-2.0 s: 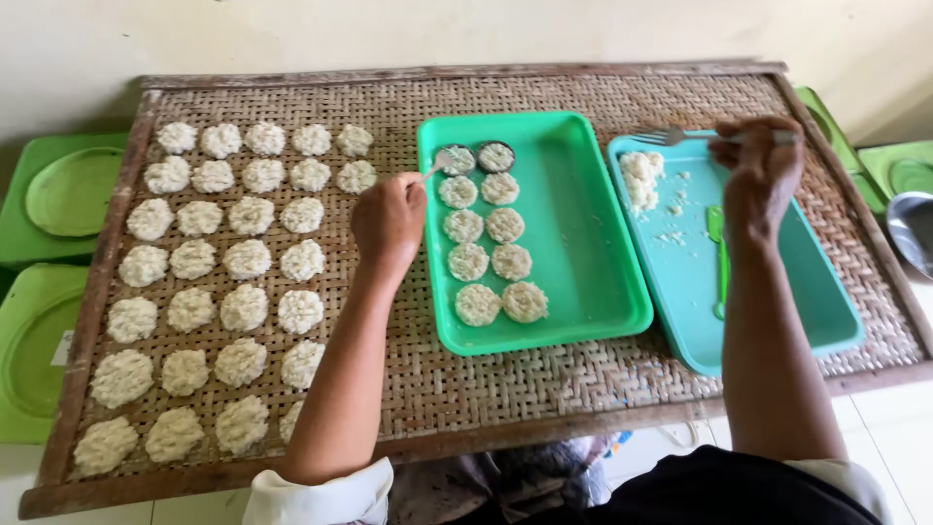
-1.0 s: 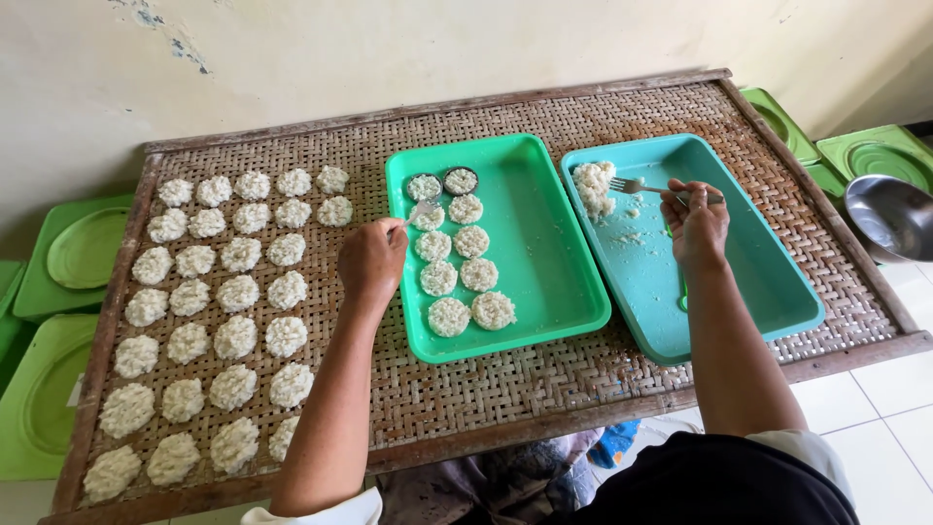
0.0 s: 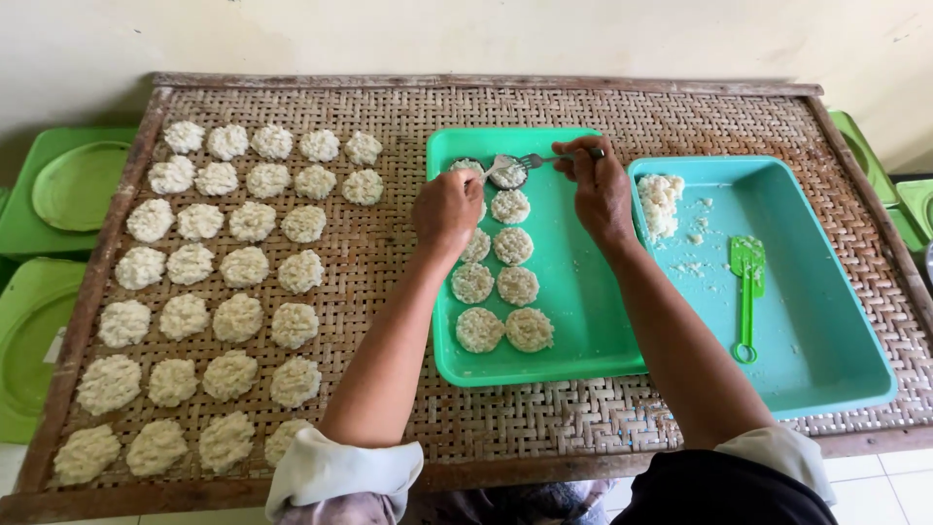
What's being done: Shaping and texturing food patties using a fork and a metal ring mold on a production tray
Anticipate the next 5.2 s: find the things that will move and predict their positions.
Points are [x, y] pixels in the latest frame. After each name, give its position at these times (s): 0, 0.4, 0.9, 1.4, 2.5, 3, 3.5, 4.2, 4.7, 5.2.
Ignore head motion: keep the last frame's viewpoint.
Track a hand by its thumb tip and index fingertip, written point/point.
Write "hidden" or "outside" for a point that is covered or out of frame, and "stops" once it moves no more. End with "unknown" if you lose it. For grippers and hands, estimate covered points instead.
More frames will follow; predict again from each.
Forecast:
large metal fork: [560, 157] [571, 151] [559, 156] [565, 165] [747, 201] [751, 207] [618, 137] [528, 145] [532, 150] [522, 159]
small metal fork: [483, 175] [479, 181] [477, 185] [481, 182] [485, 192] [486, 189] [449, 164] [444, 184] [440, 185] [434, 179]
left hand: [477, 185]/[479, 183] [475, 190]/[476, 186] [468, 194]/[470, 188] [473, 193]/[475, 189] [482, 204]/[483, 198] [479, 201]/[481, 193] [435, 179]/[437, 172] [434, 193]/[437, 188] [428, 193]/[430, 189] [419, 189]/[421, 184]
right hand: [578, 151]/[566, 151] [603, 139]/[586, 142] [596, 142]/[580, 144] [597, 150]/[583, 154] [803, 205]/[794, 200] [814, 214]/[802, 208] [684, 122]/[672, 125] [557, 124]/[543, 129] [563, 130]/[547, 135] [543, 141]/[531, 147]

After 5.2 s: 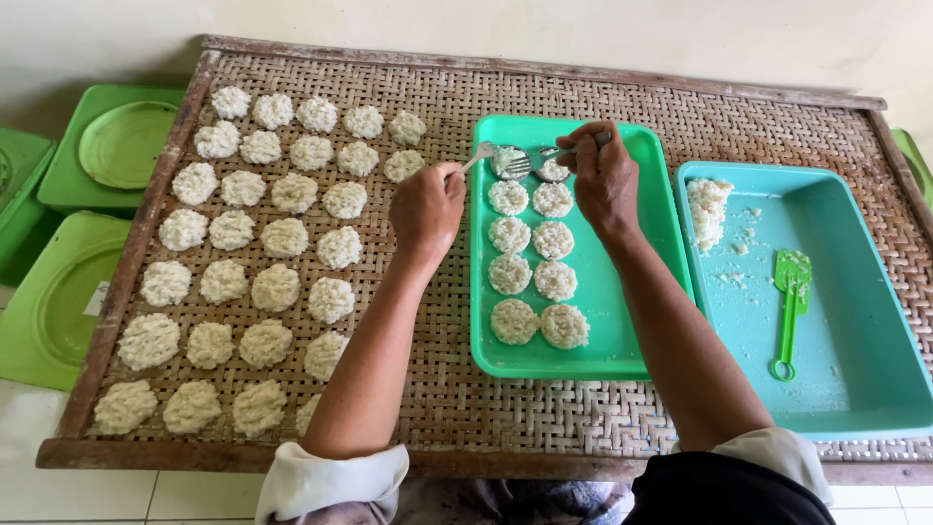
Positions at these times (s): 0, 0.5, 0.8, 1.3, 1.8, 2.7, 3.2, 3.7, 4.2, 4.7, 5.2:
large metal fork: [560, 153] [564, 145] [559, 142] [506, 162] [414, 218] [391, 219] [392, 216] [440, 233] [457, 235] [442, 228] [431, 222]
small metal fork: [466, 166] [470, 172] [474, 171] [481, 174] [428, 171] [410, 175] [412, 173] [469, 198] [490, 208] [477, 201] [461, 188]
metal ring mold: [510, 163] [510, 163] [510, 163] [510, 163] [510, 163] hidden hidden [608, 294] [598, 317] stops
left hand: [451, 175]/[453, 171] [460, 179]/[462, 176] [463, 179]/[468, 177] [484, 156]/[482, 189] [412, 205]/[428, 207] [390, 210]/[406, 198] [393, 209]/[407, 195] [444, 228]/[457, 215] [463, 232]/[475, 222] [450, 229]/[461, 217] [436, 219]/[452, 207]
right hand: [585, 135]/[571, 142] [596, 127]/[580, 132] [590, 122]/[576, 127] [515, 178]/[501, 183] [519, 170]/[518, 141] [469, 159]/[499, 129] [523, 124]/[514, 114] [610, 280]/[617, 271] [611, 300]/[614, 301] [588, 230]/[590, 205] [539, 167]/[537, 129]

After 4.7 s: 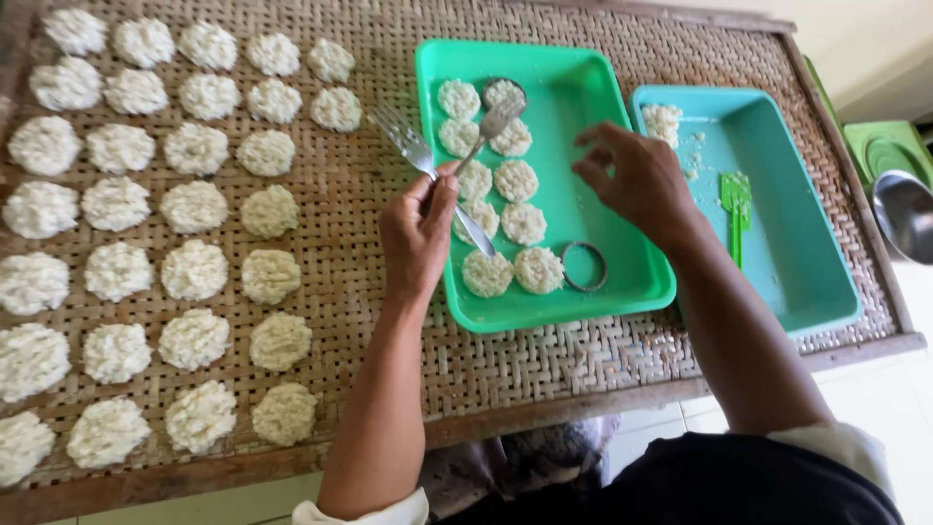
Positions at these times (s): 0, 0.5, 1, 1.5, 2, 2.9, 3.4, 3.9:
large metal fork: [437, 182] [425, 177] [424, 176] [438, 181] [452, 186] [466, 184] stops
small metal fork: [477, 147] [457, 133] [455, 133] [476, 140] [489, 152] [504, 156] stops
metal ring mold: [504, 96] [504, 93] [508, 87] [574, 201] [568, 214] stops
green plastic spatula: [736, 217] [736, 217] [736, 217] [736, 217] [736, 217] [752, 201] [710, 168] [753, 180]
left hand: [450, 183]/[457, 168] [434, 171]/[445, 157] [433, 170]/[444, 155] [452, 178]/[461, 162] [465, 184]/[475, 168] [476, 183]/[485, 172] stops
right hand: [582, 173]/[582, 146] [506, 110]/[501, 66] [522, 73]/[516, 62] [584, 186]/[587, 177] [640, 188]/[632, 168] [764, 237]/[792, 190] [720, 200]/[713, 183] [774, 198]/[766, 191]

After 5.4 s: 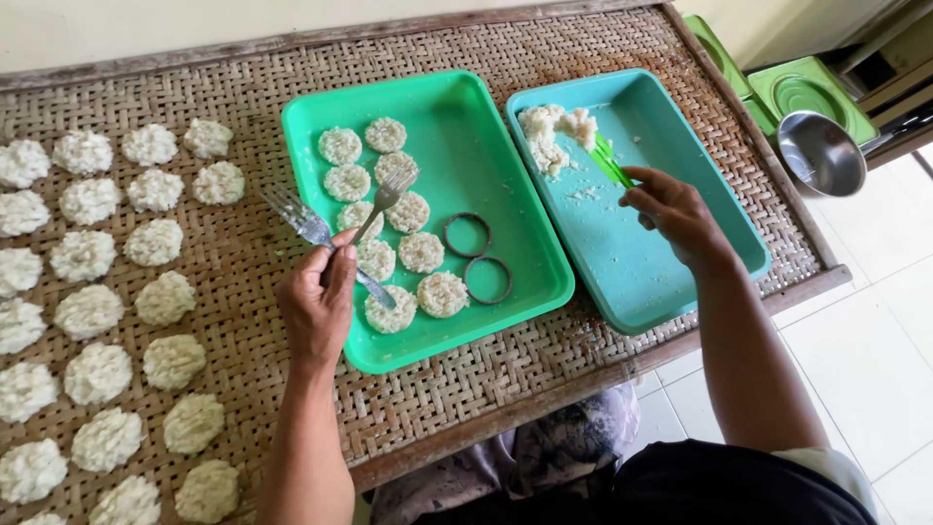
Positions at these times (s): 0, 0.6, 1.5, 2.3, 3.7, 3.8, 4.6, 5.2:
large metal fork: [335, 251] [341, 251] [412, 292] [430, 297] [425, 288] [424, 286] [408, 282] [388, 255]
small metal fork: [370, 219] [374, 215] [442, 271] [453, 291] [450, 281] [450, 276] [435, 269] [417, 232]
green plastic spatula: [609, 163] [605, 195] [540, 261] [528, 265] [620, 198] [605, 197] [582, 167] [525, 234]
left hand: [349, 250]/[356, 235] [353, 248]/[362, 235] [421, 292]/[423, 279] [437, 306]/[435, 302] [432, 294]/[435, 291] [429, 290]/[431, 287] [417, 289]/[422, 280] [394, 251]/[393, 242]
right hand: [628, 196]/[622, 172] [621, 214]/[617, 197] [575, 275]/[558, 256] [565, 276]/[547, 261] [645, 214]/[643, 201] [629, 215]/[625, 200] [598, 182]/[594, 170] [554, 251]/[541, 228]

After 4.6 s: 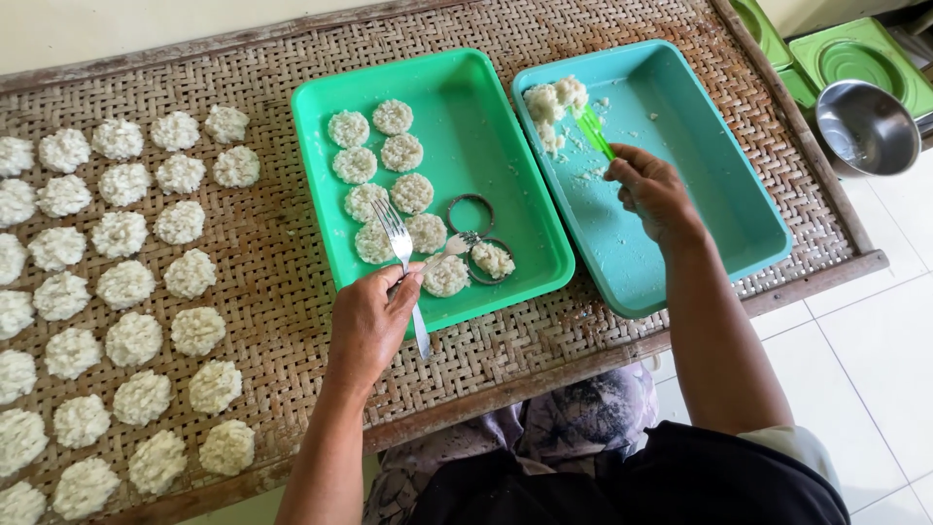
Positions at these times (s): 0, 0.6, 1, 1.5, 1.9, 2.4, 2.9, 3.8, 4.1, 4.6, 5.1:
large metal fork: [407, 271] [386, 244] [403, 252] [402, 252] [384, 253] [380, 249] [505, 129] [507, 189] [509, 185] [518, 191] [508, 188]
small metal fork: [434, 258] [416, 220] [424, 236] [421, 238] [412, 228] [417, 209] [408, 202] [407, 233] [407, 238] [418, 243] [410, 232]
green plastic spatula: [601, 143] [536, 216] [515, 221] [518, 218] [636, 182] [666, 202] stops
left hand: [414, 279]/[422, 269] [391, 241]/[393, 230] [408, 250]/[409, 242] [410, 254]/[410, 245] [395, 254]/[400, 241] [397, 253]/[405, 226] [398, 230]/[399, 212] [399, 250]/[398, 240] [396, 254]/[397, 245] [402, 259]/[406, 252] [397, 248]/[399, 239]
right hand: [614, 162]/[611, 148] [561, 239]/[547, 214] [539, 240]/[524, 222] [541, 244]/[527, 224] [653, 221]/[657, 199] [529, 278]/[510, 248] [577, 165]/[573, 170] [542, 176]/[524, 168] [552, 174]/[533, 169] [561, 179]/[545, 178] [539, 176]/[524, 181]

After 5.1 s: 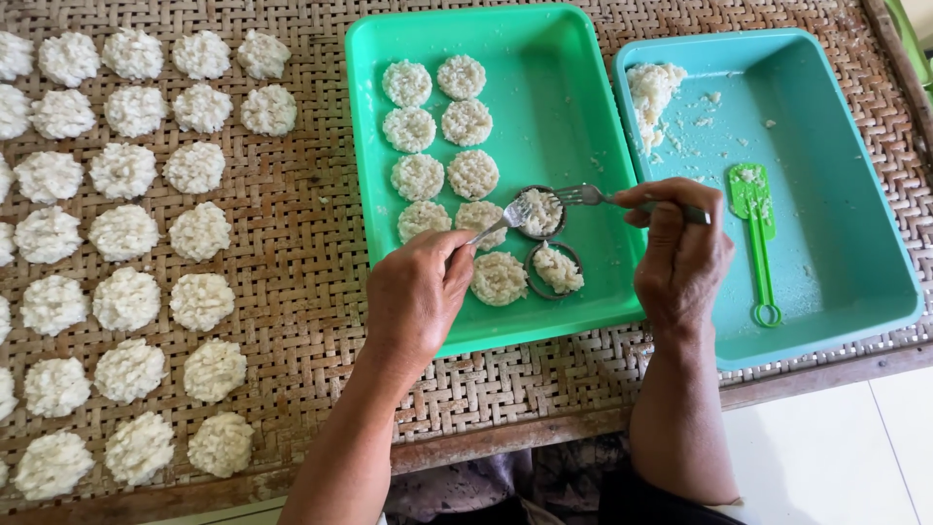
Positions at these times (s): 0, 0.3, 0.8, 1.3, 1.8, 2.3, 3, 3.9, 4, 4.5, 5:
large metal fork: [624, 201] [611, 201] [604, 203] [603, 206] [619, 210] [626, 212] [611, 216] [605, 213] [642, 219] [635, 247] [624, 255]
small metal fork: [487, 232] [487, 237] [486, 235] [465, 225] [465, 228] [484, 245] [480, 239] [474, 235] [474, 240] [494, 276] [503, 282]
left hand: [470, 249]/[472, 238] [474, 254]/[475, 242] [474, 253]/[472, 241] [450, 240]/[451, 231] [450, 243]/[453, 233] [460, 264]/[462, 254] [465, 254]/[465, 246] [453, 252]/[457, 246] [453, 265]/[453, 243] [472, 283]/[472, 285] [482, 284]/[487, 285]
right hand: [669, 194]/[646, 195] [660, 200]/[638, 198] [641, 206]/[624, 203] [648, 203]/[628, 202] [683, 197]/[657, 197] [671, 200]/[659, 197] [660, 201]/[638, 205] [660, 193]/[631, 198] [727, 201]/[716, 181] [694, 225]/[674, 212] [671, 239]/[643, 239]

